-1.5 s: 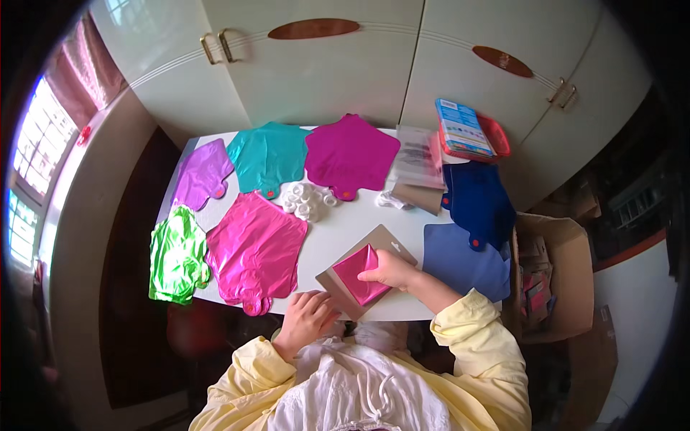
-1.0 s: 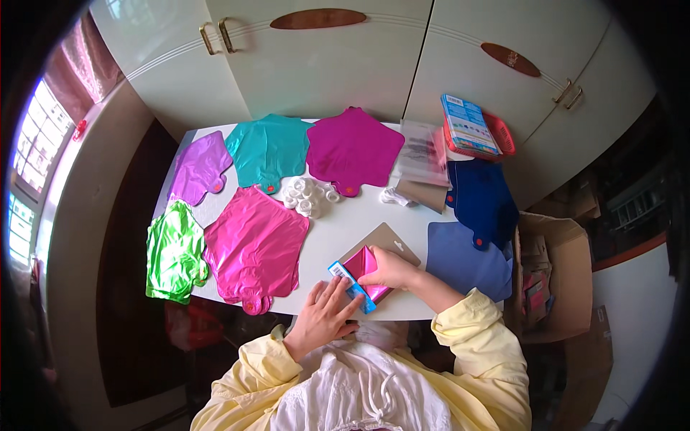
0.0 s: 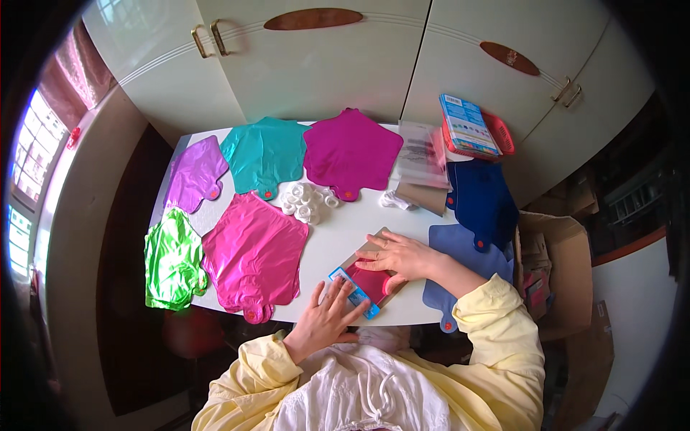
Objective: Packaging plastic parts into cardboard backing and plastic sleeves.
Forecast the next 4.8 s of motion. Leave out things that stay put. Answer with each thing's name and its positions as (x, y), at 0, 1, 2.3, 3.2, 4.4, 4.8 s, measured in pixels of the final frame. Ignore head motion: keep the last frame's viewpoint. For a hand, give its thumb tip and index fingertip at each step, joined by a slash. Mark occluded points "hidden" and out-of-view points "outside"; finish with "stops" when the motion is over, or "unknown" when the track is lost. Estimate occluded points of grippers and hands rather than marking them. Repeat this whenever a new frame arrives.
folded pink foil balloon: (369, 280) (367, 276) (368, 274) (345, 294) (364, 266) (373, 265)
cardboard backing card: (373, 273) (368, 268) (370, 264) (348, 284) (373, 259) (376, 258)
clear plastic sleeve: hidden hidden (419, 182) (403, 229) (380, 238) (379, 237)
left hand: (354, 339)/(369, 301) (370, 340)/(378, 298) (356, 305)/(369, 291) (333, 321)/(347, 313) (357, 295)/(370, 285) (357, 295)/(375, 280)
right hand: (390, 293)/(357, 263) (406, 181)/(403, 176) (412, 216)/(413, 207) (396, 261)/(393, 253) (371, 270)/(368, 261) (386, 293)/(377, 278)

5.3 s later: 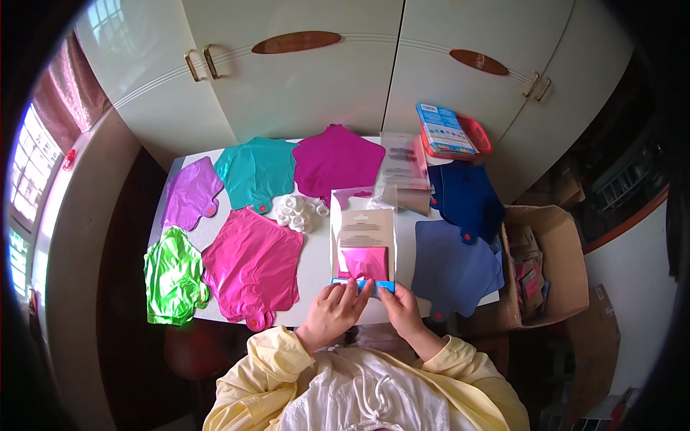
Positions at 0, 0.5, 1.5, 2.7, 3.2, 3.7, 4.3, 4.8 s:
folded pink foil balloon: (363, 264) (358, 289) (342, 297) (343, 296) (342, 296) (343, 298) stops
cardboard backing card: (364, 251) (360, 280) (343, 289) stops
clear plastic sleeve: (363, 234) (366, 264) (353, 242) hidden (352, 239) stops
white ribbon coil: hidden hidden hidden (313, 244) (343, 271) (341, 284) hidden hidden
left hand: (352, 299)/(371, 279) (339, 319)/(359, 309) (332, 328)/(345, 314) (336, 327)/(347, 313) (336, 327)/(347, 312) (334, 328)/(347, 314) (339, 327)/(344, 317) (338, 330)/(341, 323)
right hand: (380, 289)/(374, 284) (393, 248)/(379, 248) (348, 272)/(347, 264) (315, 249)/(318, 244) (349, 278)/(343, 266) (347, 290)/(336, 285) (354, 283)/(348, 266) (353, 282)/(351, 273)

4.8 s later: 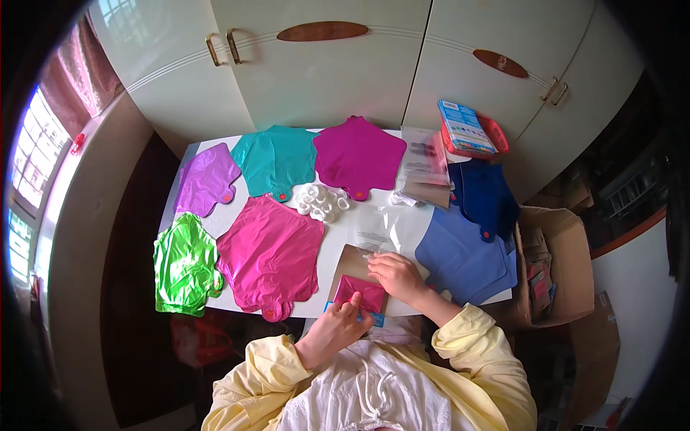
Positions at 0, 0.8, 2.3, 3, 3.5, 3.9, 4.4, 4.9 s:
folded pink foil balloon: (360, 294) (361, 281) (369, 264) (372, 259) (368, 261) (367, 253) (370, 252) (358, 270)
cardboard backing card: (361, 284) (363, 272) (370, 253) (372, 243) (367, 246) (366, 237) (370, 236) (368, 254)
clear plastic sleeve: (374, 236) (372, 234) (373, 241) (372, 230) (367, 238) (366, 238) (370, 242) (369, 255)
left hand: (355, 322)/(359, 315) (358, 310)/(363, 303) (360, 299)/(373, 283) (350, 283)/(352, 278) (346, 281)/(352, 282) (347, 278)/(351, 283) (349, 282)/(349, 283) (342, 285)/(340, 282)
right hand: (372, 274)/(371, 265) (364, 259)/(364, 260) (388, 289)/(377, 273) (397, 282)/(385, 275) (395, 279)/(388, 275) (397, 273)/(392, 276) (390, 278)/(395, 275) (411, 279)/(399, 265)

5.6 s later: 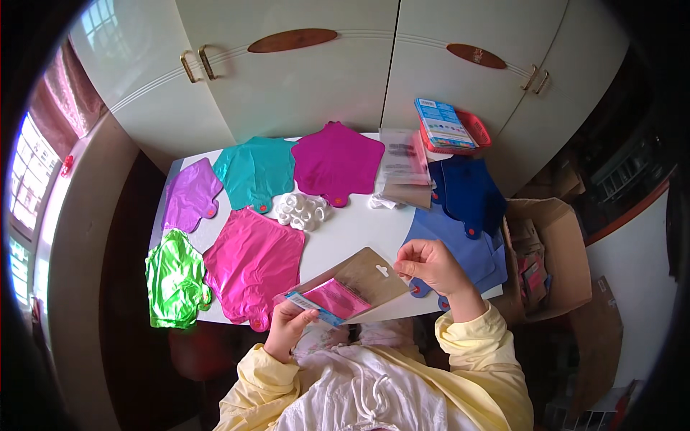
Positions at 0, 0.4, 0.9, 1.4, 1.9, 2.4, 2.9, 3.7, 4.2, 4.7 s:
folded pink foil balloon: (335, 300) (335, 306) (336, 311) (338, 298) (342, 295) (356, 292) (361, 278) (359, 269) stops
cardboard backing card: (348, 288) (349, 294) (351, 302) (350, 285) (351, 282) (360, 280) (360, 267) (360, 261) stops
clear plastic sleeve: (347, 289) (348, 295) (349, 303) (347, 289) (348, 287) (359, 283) (361, 270) (360, 265) stops
left hand: (315, 311)/(316, 308) (315, 315)/(317, 311) (314, 320)/(316, 315) (316, 311)/(316, 304) (322, 312)/(323, 308) (336, 262)/(326, 237) (343, 234)/(339, 218) (348, 308)/(356, 291) (350, 305)/(360, 287) (350, 304)/(360, 286)
right hand: (396, 266)/(391, 261) (395, 281)/(393, 279) (404, 295)/(400, 286) (388, 270)/(384, 268) (386, 260)/(381, 263) (376, 249)/(373, 251) (368, 230)/(367, 228) (368, 261)/(365, 258) (417, 196)/(415, 193) (389, 187)/(386, 187)

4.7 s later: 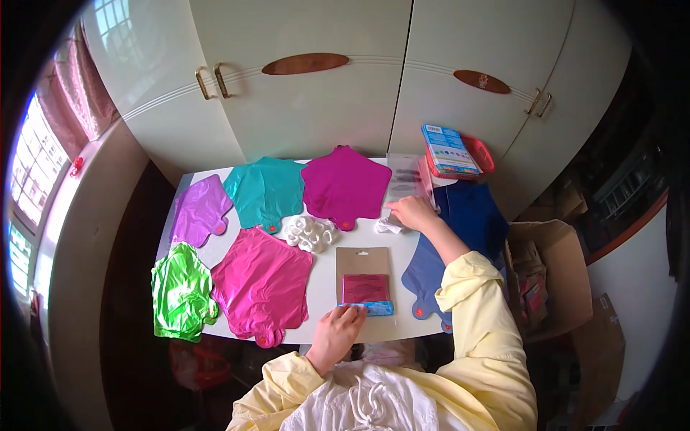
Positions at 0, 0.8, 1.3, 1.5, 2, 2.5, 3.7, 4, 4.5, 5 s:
thin clear straw: (389, 214) (382, 309) (370, 343) (369, 340) (388, 285) (387, 278) (386, 278) (386, 278) (387, 277) (382, 287)
left hand: (355, 325)/(365, 307) (355, 316)/(357, 311) (356, 313)/(358, 310) (354, 318)/(356, 312) (358, 321)/(359, 313) (356, 322)/(358, 313) (386, 326)/(385, 323) (386, 327)/(384, 324) (385, 328)/(385, 325) (285, 322)/(287, 323)
right hand: (395, 212)/(392, 211) (388, 352)/(387, 337) (375, 375)/(374, 365) (380, 362)/(380, 352) (388, 321)/(388, 308) (390, 315)/(387, 308) (398, 316)/(388, 307) (397, 316)/(389, 307) (397, 320)/(388, 308) (390, 342)/(386, 318)

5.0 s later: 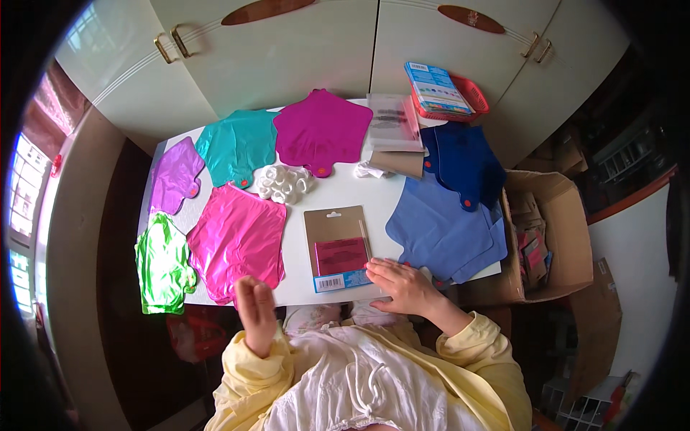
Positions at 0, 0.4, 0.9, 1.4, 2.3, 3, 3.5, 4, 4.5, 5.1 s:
folded pink foil balloon: (341, 255) (340, 259) (340, 258) (340, 257) (347, 250) (467, 221) hidden hidden hidden hidden
cardboard backing card: (339, 248) (338, 250) (337, 251) (338, 250) (343, 233) (465, 209) (535, 236) stops
clear plastic sleeve: (339, 252) (338, 253) (337, 253) (338, 251) (343, 233) (465, 209) (535, 236) stops
left hand: (259, 285)/(261, 286) (317, 307)/(321, 298) (319, 292)/(317, 290) (320, 286)/(307, 278) (325, 278)/(323, 281) (331, 273)/(341, 263) (330, 303)/(335, 298) (250, 320)/(245, 320) (247, 321)/(244, 318) (193, 318)/(187, 315)
right hand: (376, 300)/(370, 273) (378, 299)/(374, 281) (373, 284)/(374, 276) (366, 282)/(367, 263) (380, 266)/(374, 278) (475, 257)/(467, 253) (456, 254)/(442, 245) (313, 296)/(307, 285) (233, 295)/(228, 286) (228, 285)/(232, 279)

